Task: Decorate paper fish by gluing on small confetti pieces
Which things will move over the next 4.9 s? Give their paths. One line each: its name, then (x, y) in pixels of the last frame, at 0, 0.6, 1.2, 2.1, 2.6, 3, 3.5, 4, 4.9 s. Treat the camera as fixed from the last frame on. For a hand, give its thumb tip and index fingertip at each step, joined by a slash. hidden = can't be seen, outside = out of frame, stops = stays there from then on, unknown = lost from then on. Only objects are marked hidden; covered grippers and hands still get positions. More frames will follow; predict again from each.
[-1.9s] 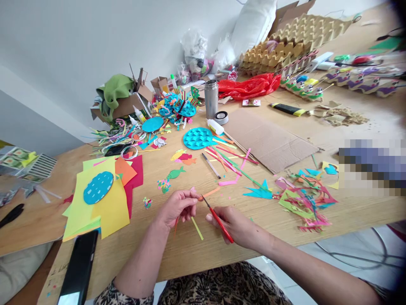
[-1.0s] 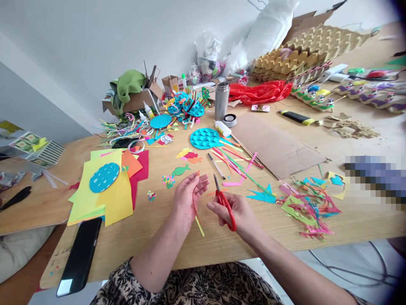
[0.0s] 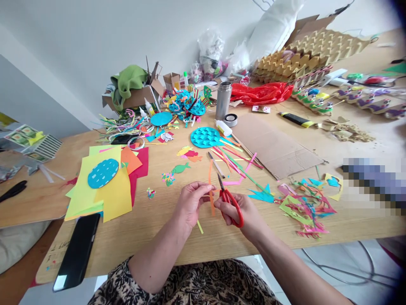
red-handled scissors: (228, 202) (231, 205) (235, 208) (252, 243) (253, 240) stops
orange paper strip: (211, 191) (211, 189) (213, 189) (227, 190) (229, 193) (229, 192) (229, 192) (231, 195) (233, 195)
left hand: (215, 187)/(214, 188) (213, 184)/(209, 186) (224, 198)/(220, 193) (232, 198)/(228, 191) (233, 199)/(230, 192) (233, 199)/(230, 192) (233, 199)/(230, 192) (239, 204)/(235, 194) (242, 208)/(238, 194)
right hand: (212, 203)/(219, 211) (217, 206)/(222, 212) (220, 207)/(224, 214) (238, 233)/(244, 251) (241, 231)/(245, 250) (238, 233)/(246, 250) (238, 232)/(247, 249) (238, 232)/(249, 247) (241, 230)/(248, 250)

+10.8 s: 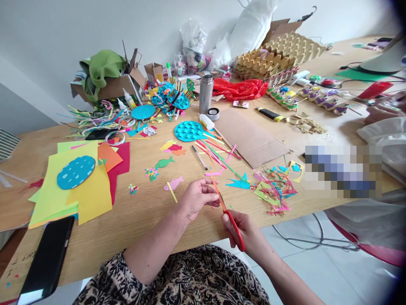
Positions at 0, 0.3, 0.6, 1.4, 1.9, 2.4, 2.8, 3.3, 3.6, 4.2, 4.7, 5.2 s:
red-handled scissors: (230, 220) (230, 220) (236, 220) (229, 188) (215, 184) (212, 181) (214, 178) (250, 168) (260, 168) (262, 170) (248, 172) (223, 200)
orange paper strip: (215, 186) (215, 187) (217, 191) (209, 209) (200, 202) (194, 200) (190, 192) (198, 176) (209, 167) (210, 157) (206, 157) (206, 157)
left hand: (223, 198)/(219, 185) (224, 199)/(220, 186) (224, 199)/(219, 186) (210, 216)/(218, 204) (203, 208)/(207, 205) (201, 193)/(200, 195) (197, 190)/(197, 194) (195, 180)/(195, 181) (201, 171)/(201, 173) (208, 149)/(207, 153) (172, 163)/(176, 161) (163, 180)/(171, 179)
right hand: (218, 216)/(227, 232) (218, 215)/(228, 232) (224, 208)/(227, 228) (212, 188)/(216, 187) (200, 186)/(206, 184) (198, 181)/(205, 181) (203, 176)/(207, 180) (234, 164)/(237, 167) (242, 165)/(244, 168) (244, 167)/(245, 171) (233, 172)/(237, 178) (224, 203)/(227, 203)

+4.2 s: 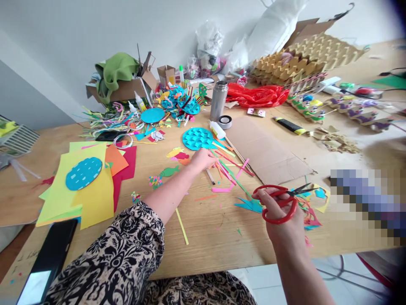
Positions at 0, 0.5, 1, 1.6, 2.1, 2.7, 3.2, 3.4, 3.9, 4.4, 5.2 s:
red-handled scissors: (282, 201) (264, 201) (231, 224) (228, 222) stops
red paper strip: (242, 166) (242, 166) (242, 166) (236, 162) (236, 164) (239, 168) (181, 209) (183, 218) (182, 219) (184, 221) (184, 222)
left hand: (217, 160)/(215, 165) (177, 174)/(181, 172) (166, 193)/(175, 191) (163, 193)/(173, 190) (164, 195)/(174, 192) (165, 197)/(174, 194) (160, 197)/(170, 194) (160, 198)/(171, 195) (161, 202)/(173, 198) (163, 202)/(177, 196) (166, 204)/(180, 201)
right hand: (258, 190)/(259, 193) (245, 194)/(249, 199) (231, 225)/(234, 225) (238, 166)/(241, 167) (242, 169)/(244, 176) (232, 161)/(242, 168) (181, 220)/(187, 223) (184, 228)/(190, 233) (182, 229)/(190, 235) (184, 230)/(190, 236) (186, 230)/(190, 235)

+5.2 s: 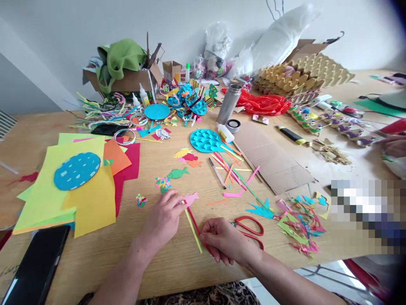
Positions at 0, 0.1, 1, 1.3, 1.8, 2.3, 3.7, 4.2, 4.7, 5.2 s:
pink paper strip: (252, 175) (252, 175) (252, 175) (252, 175) (252, 175) (252, 175) (249, 182) (268, 172) (241, 165) (199, 218)
green paper strip: (249, 190) (249, 190) (249, 190) (249, 190) (249, 190) (249, 190) (249, 190) (263, 174) (243, 224) (241, 225)
right hand: (200, 238)/(204, 244) (201, 238)/(204, 243) (201, 238)/(203, 243) (202, 239)/(202, 242) (203, 237)/(202, 242) (203, 237)/(202, 240) (261, 175)/(251, 177) (281, 161)/(278, 163) (237, 179)/(241, 182) (202, 228)/(204, 229)

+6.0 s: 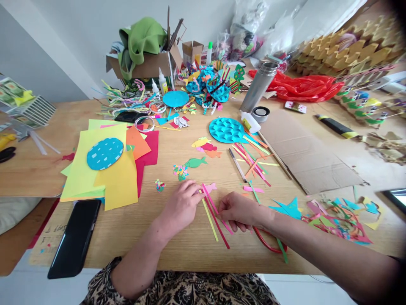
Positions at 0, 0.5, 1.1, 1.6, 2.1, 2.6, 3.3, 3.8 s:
red paper strip: (217, 222) (217, 222) (217, 222) (217, 222) (217, 222) (217, 221) (222, 208) (231, 199)
pink paper strip: (216, 208) (256, 192) (255, 192) (271, 148) (264, 150) (258, 150) stops
green paper strip: (268, 218) (268, 218) (293, 235) (293, 177) (279, 170) stops
right hand: (221, 219)/(225, 222) (267, 210)/(269, 210) (264, 207)/(267, 211) (274, 163)/(277, 170) (257, 155)/(268, 164) (214, 201)/(220, 200) (225, 195)/(229, 196) (230, 192)/(229, 180)

